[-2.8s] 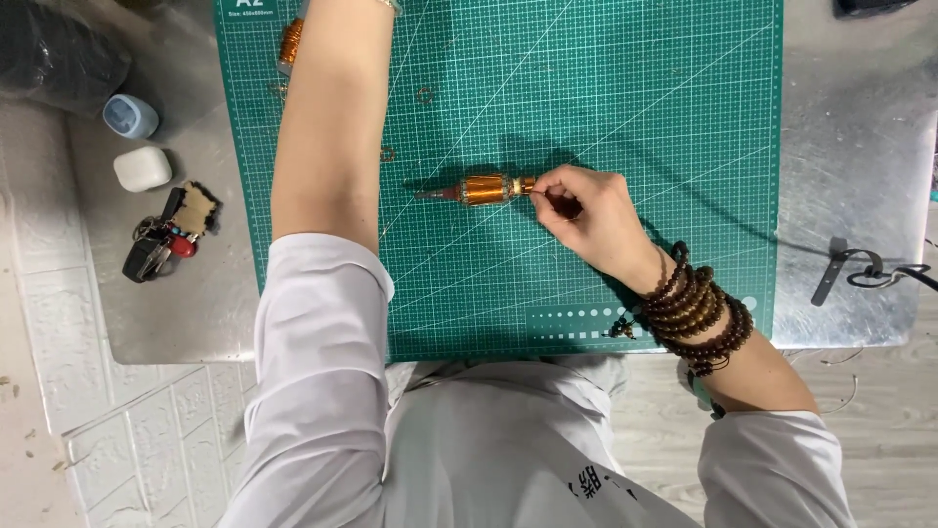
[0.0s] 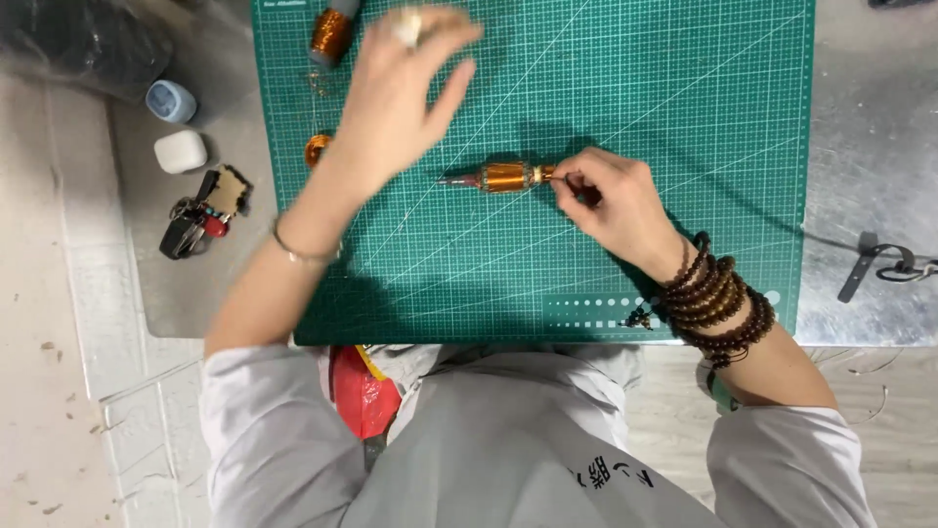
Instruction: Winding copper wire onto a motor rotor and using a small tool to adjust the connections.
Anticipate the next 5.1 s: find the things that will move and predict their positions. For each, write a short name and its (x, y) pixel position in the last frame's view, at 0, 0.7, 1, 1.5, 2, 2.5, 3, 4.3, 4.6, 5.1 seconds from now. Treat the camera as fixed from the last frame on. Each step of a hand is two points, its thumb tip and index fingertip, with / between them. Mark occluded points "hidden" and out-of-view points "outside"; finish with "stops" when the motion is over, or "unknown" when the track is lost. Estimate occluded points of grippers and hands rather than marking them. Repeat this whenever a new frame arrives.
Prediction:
left hand: (465, 84)/(473, 53) (499, 191)/(499, 162) (497, 190)/(496, 157) (481, 186)/(480, 175) (481, 182)/(479, 184) (483, 189)/(482, 188) (486, 190)/(484, 192) (487, 186)/(479, 192) (482, 185)/(476, 194) (473, 197)/(463, 206)

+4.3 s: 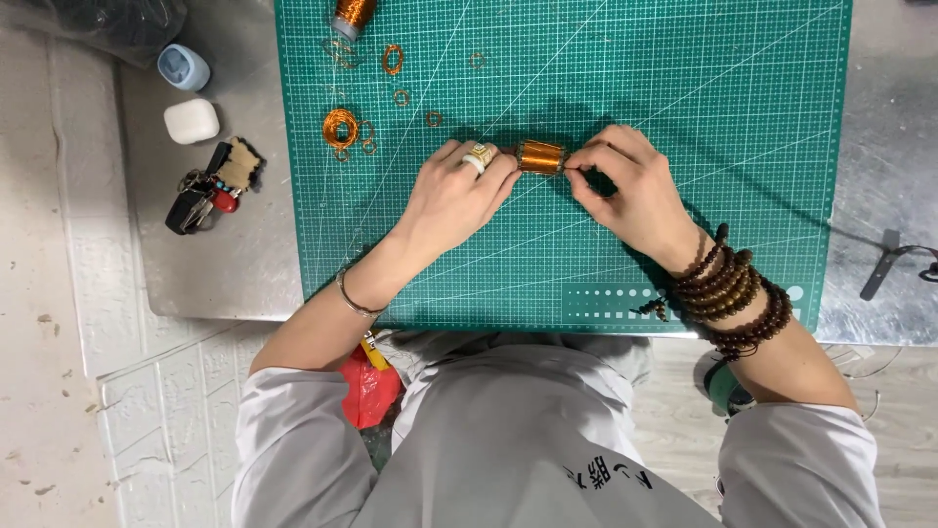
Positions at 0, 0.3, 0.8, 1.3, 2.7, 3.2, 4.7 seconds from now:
left hand: (514, 168)/(505, 175) (508, 167)/(501, 176) (500, 179)/(489, 188) (499, 169)/(502, 163) (486, 160)/(481, 165) (471, 145)/(469, 156) (438, 128)/(436, 141)
right hand: (567, 166)/(570, 168) (569, 165)/(570, 167) (570, 167)/(570, 170) (575, 167)/(576, 168) (589, 151)/(596, 153) (540, 188)/(538, 155) (531, 177)/(535, 160)

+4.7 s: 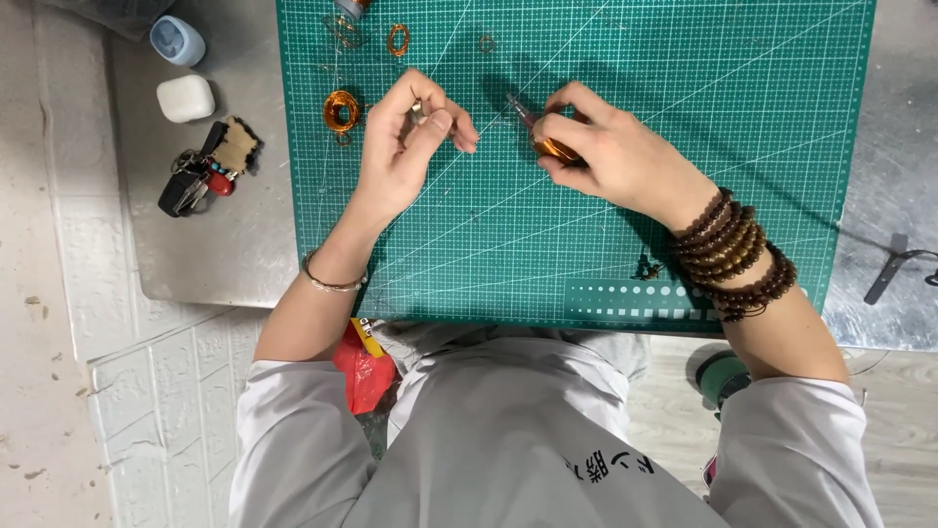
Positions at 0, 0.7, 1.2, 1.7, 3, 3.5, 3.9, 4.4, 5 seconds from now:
copper-wound motor rotor: (554, 142) (554, 142) (551, 145) (556, 146) (587, 142) (586, 160) (584, 145) (584, 133) (567, 132)
left hand: (450, 110)/(447, 123) (448, 112)/(449, 126) (448, 111)/(445, 124) (447, 108)/(443, 123) (529, 216)/(533, 219) (597, 166)/(603, 166) (590, 114)/(576, 98) (607, 146)/(575, 136) (568, 137)/(569, 100)
right hand: (542, 165)/(548, 147) (543, 168)/(550, 135) (541, 165)/(550, 136) (542, 167)/(546, 148) (533, 233)/(538, 239) (632, 219)/(621, 233) (579, 229)/(591, 218) (589, 243)/(576, 241) (608, 168)/(621, 190)

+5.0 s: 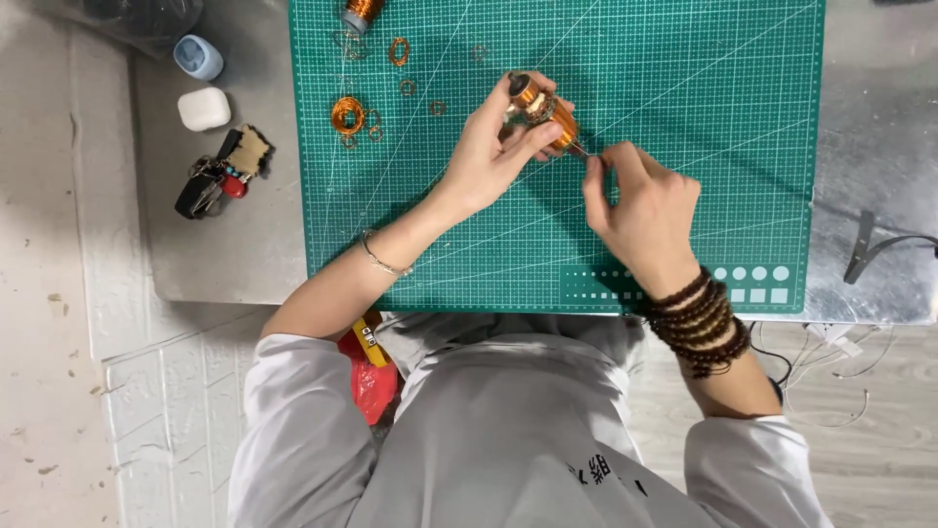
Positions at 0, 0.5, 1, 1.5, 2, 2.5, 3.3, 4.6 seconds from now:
copper-wound motor rotor: (554, 122) (530, 100) (541, 120) (542, 123) (546, 124) (543, 129) (538, 113) (534, 116)
left hand: (554, 125)/(554, 93) (529, 110)/(524, 84) (494, 112)/(481, 119) (511, 104)/(495, 92) (553, 143)/(558, 105) (543, 152)/(537, 123) (495, 112)/(504, 108) (501, 138)/(490, 148)
right hand: (593, 156)/(606, 175) (590, 104)/(606, 125) (592, 124)/(612, 140) (593, 131)/(605, 144) (589, 132)/(613, 154) (595, 126)/(619, 156) (589, 137)/(615, 161) (594, 117)/(609, 145)

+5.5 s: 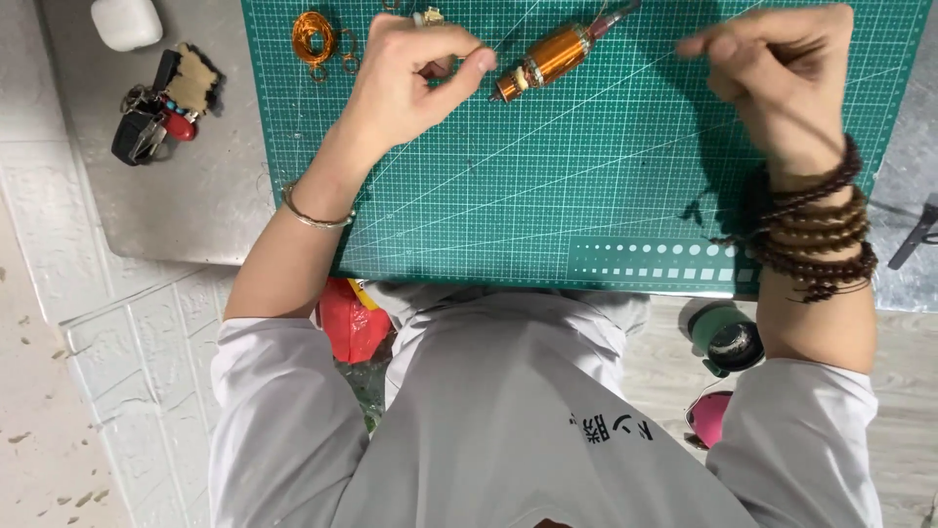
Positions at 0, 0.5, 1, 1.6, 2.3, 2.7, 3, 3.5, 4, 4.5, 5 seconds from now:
copper-wound motor rotor: (557, 53) (557, 53) (557, 53) (557, 53) (557, 53) (557, 53) (588, 40) (593, 48) (593, 51) (593, 52) (585, 58)
left hand: (491, 54)/(484, 73) (446, 43)/(404, 86) (444, 48)/(395, 86) (434, 44)/(394, 87) (456, 25)/(405, 67) (562, 63)/outside (580, 72)/(566, 12) (581, 72)/(575, 12) (578, 76)/(576, 15) (574, 77)/(581, 13) (572, 80)/(585, 17)
right hand: (713, 36)/(699, 61) (765, 25)/(783, 88) (791, 23)/(810, 77) (821, 12)/(830, 63) outside/(860, 43) outside outside (630, 33)/(642, 56) (623, 31)/(634, 59) (626, 57)/(628, 84) (607, 39)/(617, 62)

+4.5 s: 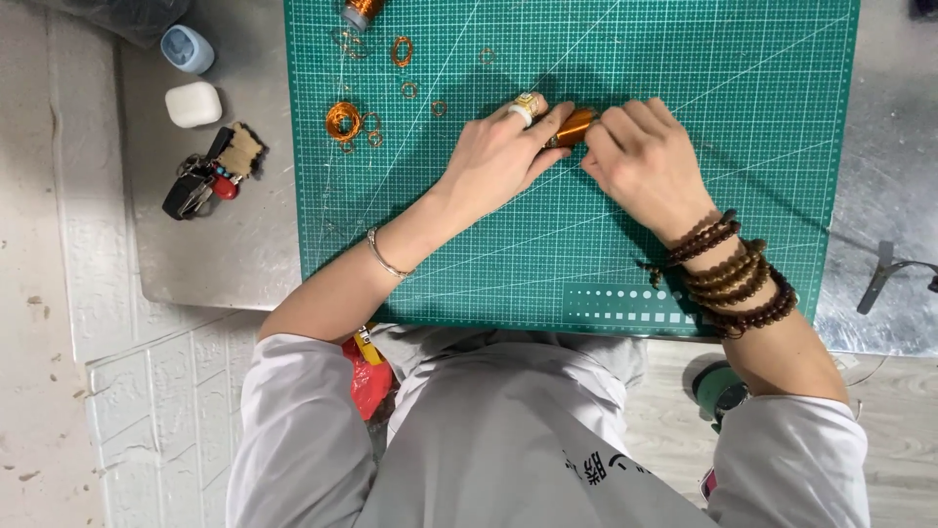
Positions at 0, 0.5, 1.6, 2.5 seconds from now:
right hand: (604, 133)/(607, 153) (587, 120)/(596, 136) (579, 134)/(586, 154) (723, 85)/(715, 82)

